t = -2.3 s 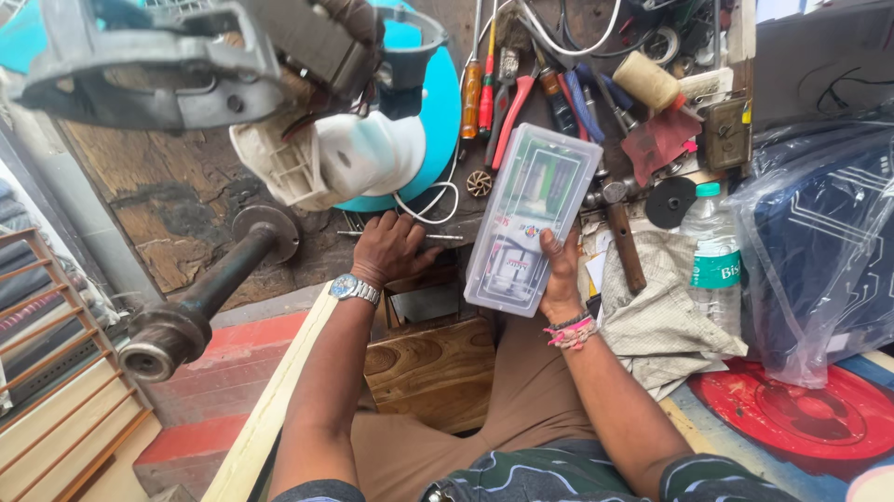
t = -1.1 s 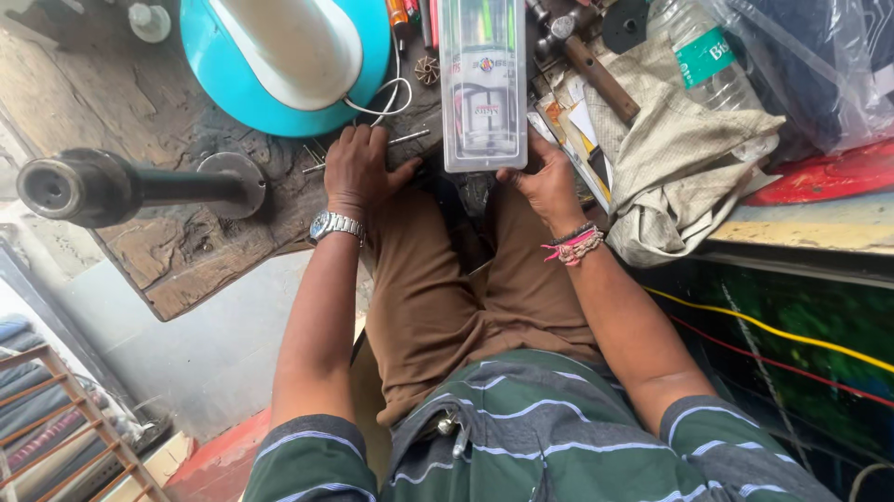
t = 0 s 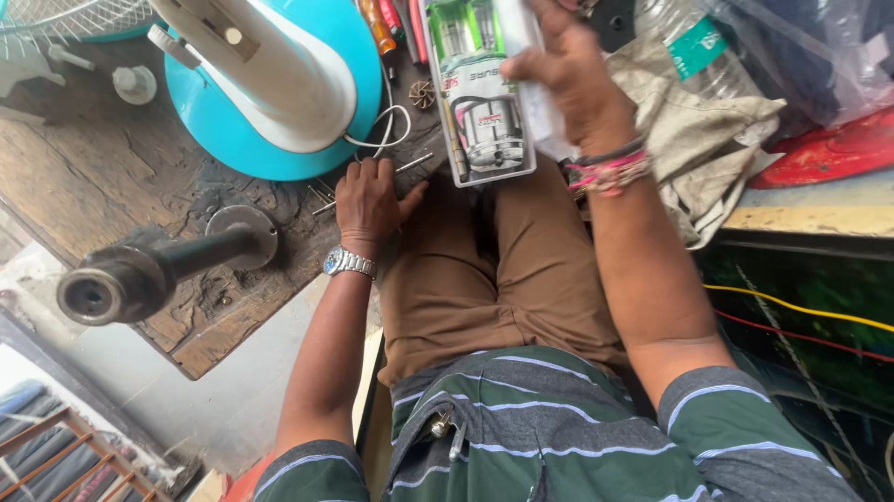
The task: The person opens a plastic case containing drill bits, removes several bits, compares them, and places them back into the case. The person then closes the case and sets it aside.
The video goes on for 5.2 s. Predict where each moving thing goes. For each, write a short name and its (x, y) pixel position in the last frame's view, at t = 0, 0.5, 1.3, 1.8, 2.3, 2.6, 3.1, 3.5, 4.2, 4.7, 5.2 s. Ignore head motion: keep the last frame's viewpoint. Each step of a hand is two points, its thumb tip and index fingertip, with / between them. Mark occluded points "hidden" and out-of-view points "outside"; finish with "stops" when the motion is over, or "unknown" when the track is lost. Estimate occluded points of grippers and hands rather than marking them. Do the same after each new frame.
clear plastic lid: (538, 77) (671, 42) outside stops
white printed packet: (483, 114) (483, 114) (494, 110) outside outside outside outside outside outside outside hidden
green packet of bits: (467, 31) (467, 31) (467, 31) (467, 31) (467, 31) (478, 43) (470, 45) outside outside outside outside
dark worn metal rod: (405, 167) (405, 167) (405, 167) (405, 167) (405, 167) (405, 167) (405, 167) (392, 133) outside stops
left hand: (423, 187)/(387, 177) (421, 180)/(385, 174) (424, 172)/(389, 169) (424, 176)/(388, 173) (429, 175)/(392, 174) (425, 177)/(389, 176) (424, 178)/(387, 175) (392, 139)/(382, 136) outside outside outside
right hand: (513, 77)/(512, 2) (604, 86)/(624, 14) (491, 123)/(490, 81) outside outside (457, 72)/(483, 0) (469, 49)/(477, 42) outside (454, 15)/outside (462, 17)/outside outside

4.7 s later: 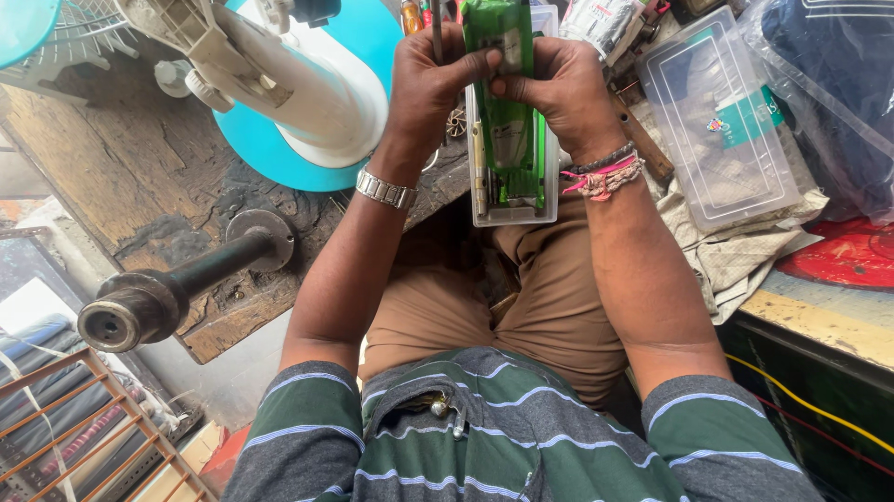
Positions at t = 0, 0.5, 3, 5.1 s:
green packet of bits: (501, 77) (594, 56) (616, 44) (651, 57)
dark worn metal rod: (437, 39) (431, 36) (418, 139) (425, 154)
left hand: (493, 55)/(493, 48) (475, 35)/(473, 29) (423, 116)/(432, 105) (422, 142)/(432, 127)
right hand: (497, 85)/(495, 63) (565, 39)/(563, 40) (575, 39)/(588, 34) (528, 54)/(536, 49)

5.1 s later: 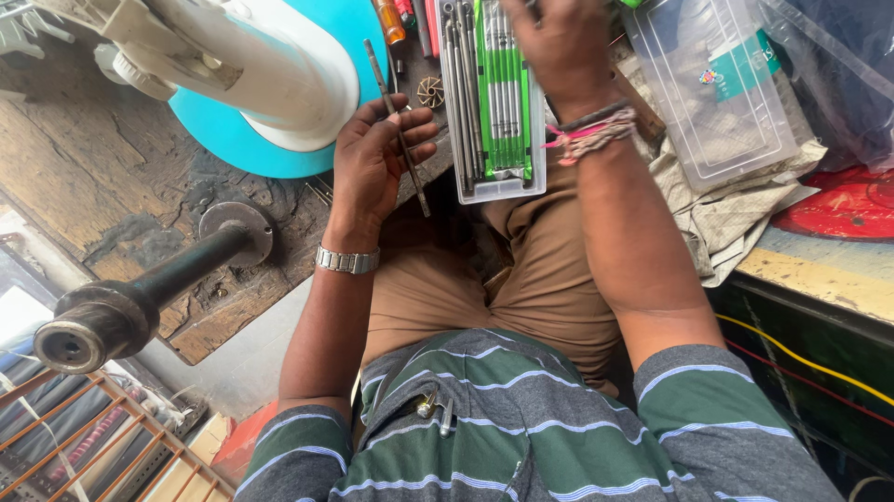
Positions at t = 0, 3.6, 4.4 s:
green packet of bits: (503, 89) (497, 89) (506, 67)
left hand: (391, 116)/(402, 99) (400, 102)/(405, 83) (493, 44)/(495, 17)
right hand: (499, 10)/(507, 4) (489, 43)/(495, 28) outside

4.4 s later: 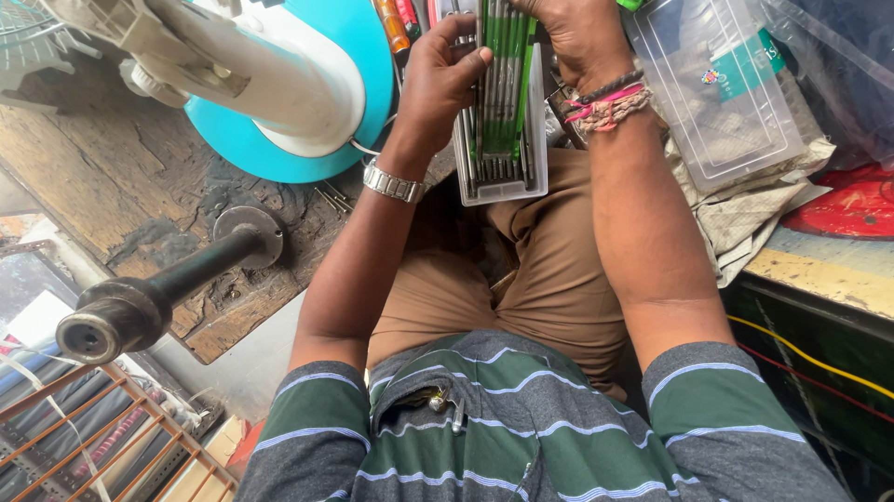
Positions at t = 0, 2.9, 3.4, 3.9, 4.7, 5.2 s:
green packet of bits: (503, 72) (624, 40) stops
shiny steel rod: hidden hidden hidden (515, 75) (480, 83) (487, 74)
left hand: (490, 51)/(492, 25) (469, 51)/(469, 32) (468, 52)/(472, 38) (470, 48)/(468, 18) (481, 57)/(484, 27) (476, 54)/(478, 24)

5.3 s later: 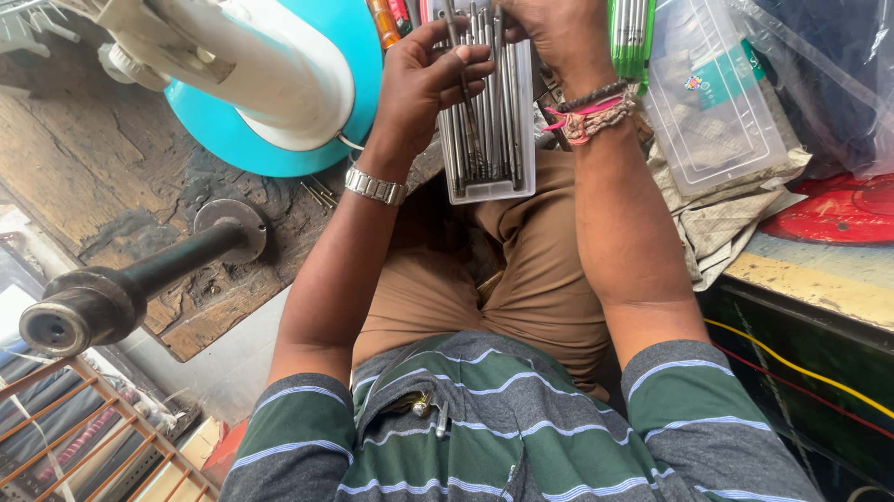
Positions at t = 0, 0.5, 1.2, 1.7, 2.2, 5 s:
dark worn metal rod: (462, 81) (437, 83) stops
shiny steel rod: (499, 77) (474, 97) hidden hidden hidden hidden
left hand: (466, 47)/(466, 20) (432, 46)/(435, 23) (441, 46)/(445, 24) (440, 45)/(443, 23) (438, 45)/(441, 19) (439, 44)/(444, 27)
right hand: outside (474, 4)/outside (469, 6)/(484, 11) (502, 12)/(496, 14) (505, 24)/(494, 17) unknown

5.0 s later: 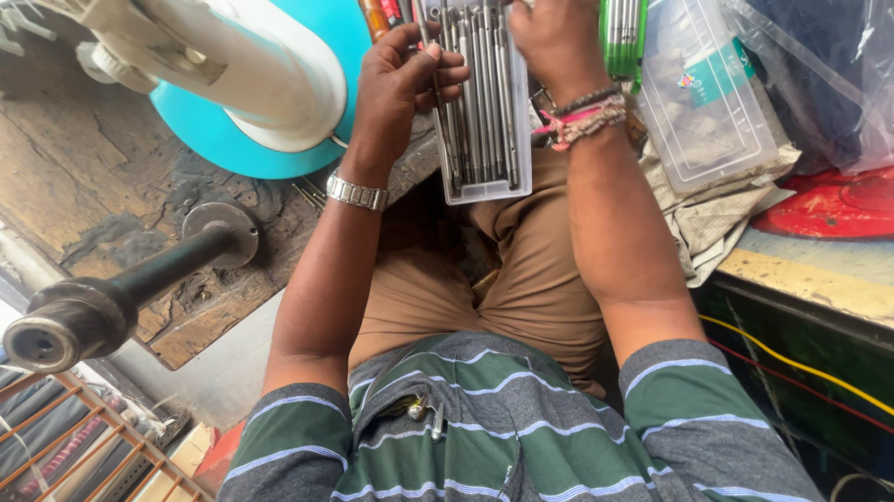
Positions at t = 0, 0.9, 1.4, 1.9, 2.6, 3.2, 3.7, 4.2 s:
dark worn metal rod: (436, 84) (435, 82) (440, 84) (470, 88) (468, 92) (461, 86) stops
shiny steel rod: hidden hidden (482, 74) (478, 85) (477, 88) (501, 77) hidden hidden
left hand: (432, 46)/(437, 28) (433, 46)/(440, 29) (445, 48)/(448, 25) (475, 58)/(485, 46) (474, 59)/(476, 45) (462, 55)/(467, 47) stops

